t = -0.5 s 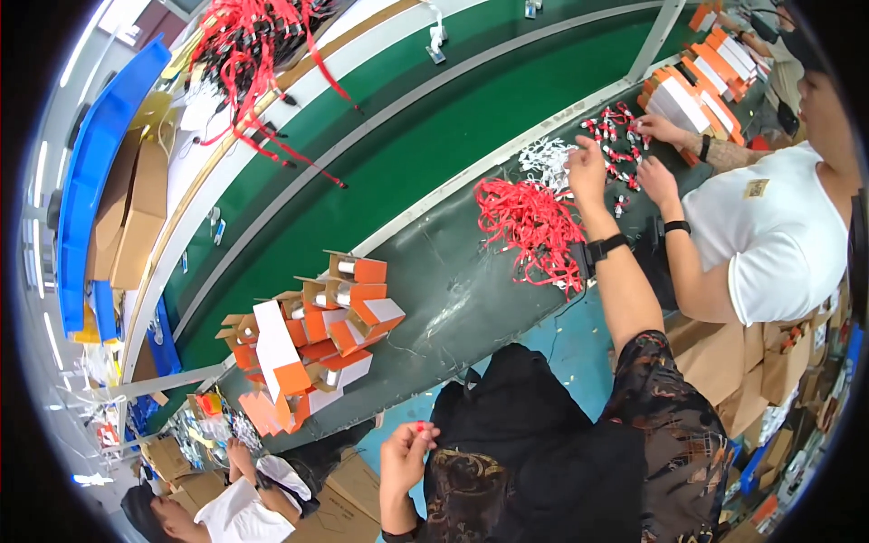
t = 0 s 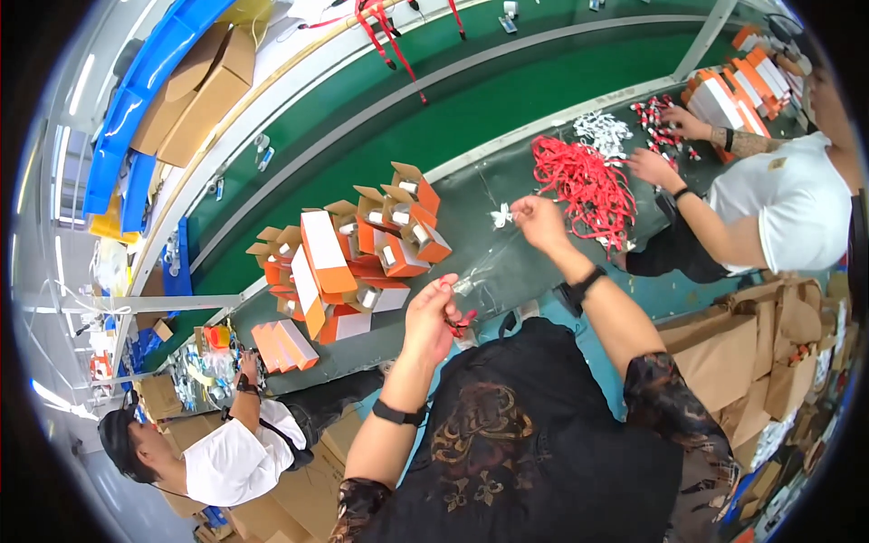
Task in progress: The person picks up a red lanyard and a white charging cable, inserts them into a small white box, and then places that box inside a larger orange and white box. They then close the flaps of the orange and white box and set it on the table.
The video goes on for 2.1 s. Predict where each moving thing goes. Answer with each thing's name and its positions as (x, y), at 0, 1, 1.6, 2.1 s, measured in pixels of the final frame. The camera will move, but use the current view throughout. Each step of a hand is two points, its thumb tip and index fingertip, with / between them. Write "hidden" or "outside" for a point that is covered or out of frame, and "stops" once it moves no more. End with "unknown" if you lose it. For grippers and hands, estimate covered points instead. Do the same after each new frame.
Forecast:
red lanyard: (459, 323) (429, 293) (421, 306) (412, 303)
coiled white charging cable: (501, 214) (456, 285) (433, 309) (413, 316)
left hand: (447, 290)/(452, 282) (425, 283)/(410, 269) (425, 302)/(419, 279) (410, 334)/(389, 317)
right hand: (514, 214)/(513, 207) (448, 295)/(451, 282) (424, 314)/(426, 309) (420, 304)/(417, 303)

